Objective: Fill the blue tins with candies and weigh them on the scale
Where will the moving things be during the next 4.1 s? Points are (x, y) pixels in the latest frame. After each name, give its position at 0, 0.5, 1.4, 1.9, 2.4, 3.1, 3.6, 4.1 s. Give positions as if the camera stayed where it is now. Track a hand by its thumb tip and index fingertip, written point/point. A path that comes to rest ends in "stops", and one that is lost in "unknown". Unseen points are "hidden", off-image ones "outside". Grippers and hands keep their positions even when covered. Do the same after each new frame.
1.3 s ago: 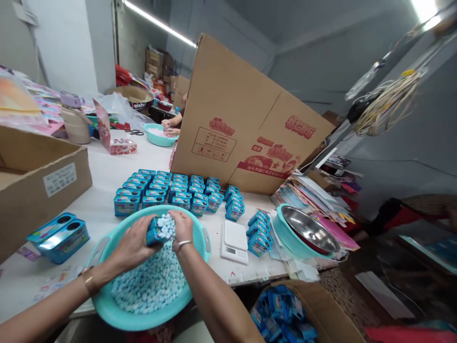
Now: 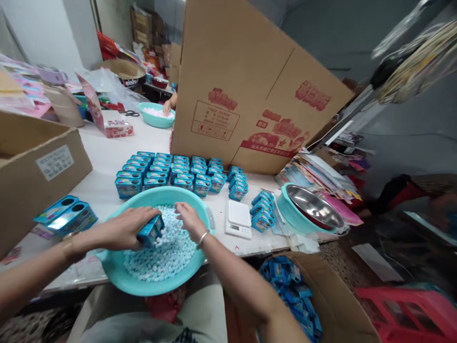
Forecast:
pair of blue candy tins: (151, 230) (163, 247) (167, 204) (164, 214) (165, 214) (158, 237) (132, 226) (141, 219)
left hand: (140, 242)/(162, 219) (144, 254)/(166, 237) (168, 217)/(168, 198) (164, 219)/(167, 199) (165, 223)/(167, 201) (159, 257)/(157, 215) (142, 237)/(129, 210) (147, 230)/(136, 207)
right hand: (172, 208)/(169, 210) (173, 227)/(169, 232) (171, 192)/(170, 193) (169, 194)/(169, 196) (176, 189)/(172, 192) (201, 198)/(185, 201) (120, 272)/(126, 254) (167, 219)/(176, 218)

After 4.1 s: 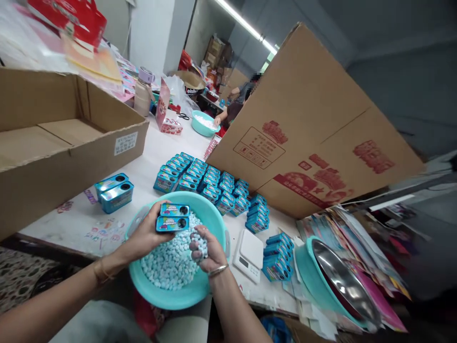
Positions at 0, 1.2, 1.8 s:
pair of blue candy tins: (174, 218) (186, 239) (183, 230)
left hand: (176, 232)/(172, 204) (183, 253)/(194, 223) (186, 251)/(185, 214)
right hand: (193, 227)/(199, 230) (200, 219)/(193, 221) (237, 219)/(211, 210)

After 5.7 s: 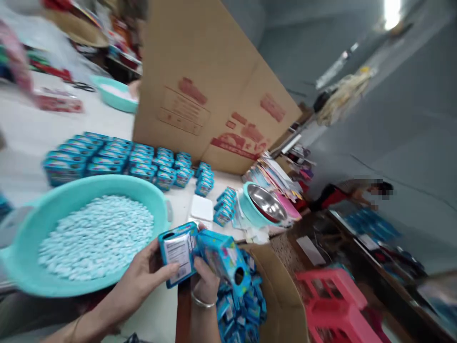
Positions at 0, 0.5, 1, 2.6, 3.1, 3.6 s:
blue candy tin: (179, 253) (63, 250) (80, 233) hidden (89, 241) (97, 239)
blue candy tin: (223, 257) (154, 210) (133, 225) hidden (95, 230) (102, 228)
left hand: (180, 264)/(183, 244) (57, 259)/(66, 234) (78, 219)/(93, 213) unknown
right hand: (200, 255)/(200, 236) (143, 225)/(148, 220) (128, 236)/(143, 214) (47, 222)/(63, 221) (115, 234)/(130, 219) (114, 212)/(105, 220)

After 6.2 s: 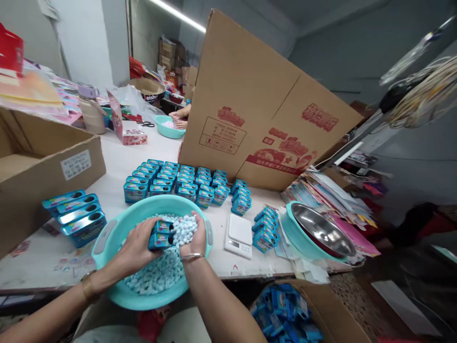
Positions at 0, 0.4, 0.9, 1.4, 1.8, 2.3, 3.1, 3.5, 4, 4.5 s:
blue candy tin: (161, 241) (160, 241) (158, 238) (156, 233) (158, 227) (154, 231) (124, 257) (129, 254) (153, 239) (160, 241)
blue candy tin: (164, 228) (163, 227) (160, 225) (158, 221) (159, 215) (159, 218) (137, 236) (137, 233) (155, 226) (164, 227)
left hand: (159, 247)/(161, 221) (161, 244)/(163, 219) (158, 244)/(160, 218) (156, 240)/(159, 214) (156, 237)/(157, 211) (156, 241)/(158, 214) (129, 266)/(130, 226) (139, 260)/(131, 226) (150, 244)/(151, 218) (163, 246)/(164, 217)
right hand: (195, 213)/(191, 214) (181, 208)/(180, 210) (176, 202)/(171, 208) (175, 201)/(167, 205) (173, 196)/(164, 202) (181, 194)/(164, 202) (156, 259)/(160, 248) unknown

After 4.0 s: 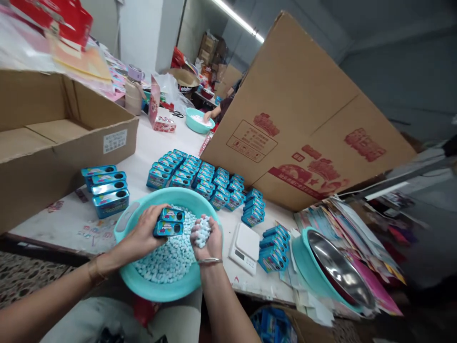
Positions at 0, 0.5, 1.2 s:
blue candy tin: (172, 216) (181, 219) (180, 217)
left hand: (165, 233)/(170, 207) (177, 238)/(182, 210) (174, 241)/(178, 210)
right hand: (205, 215)/(204, 217) (216, 207)/(212, 206) (200, 208)/(195, 207)

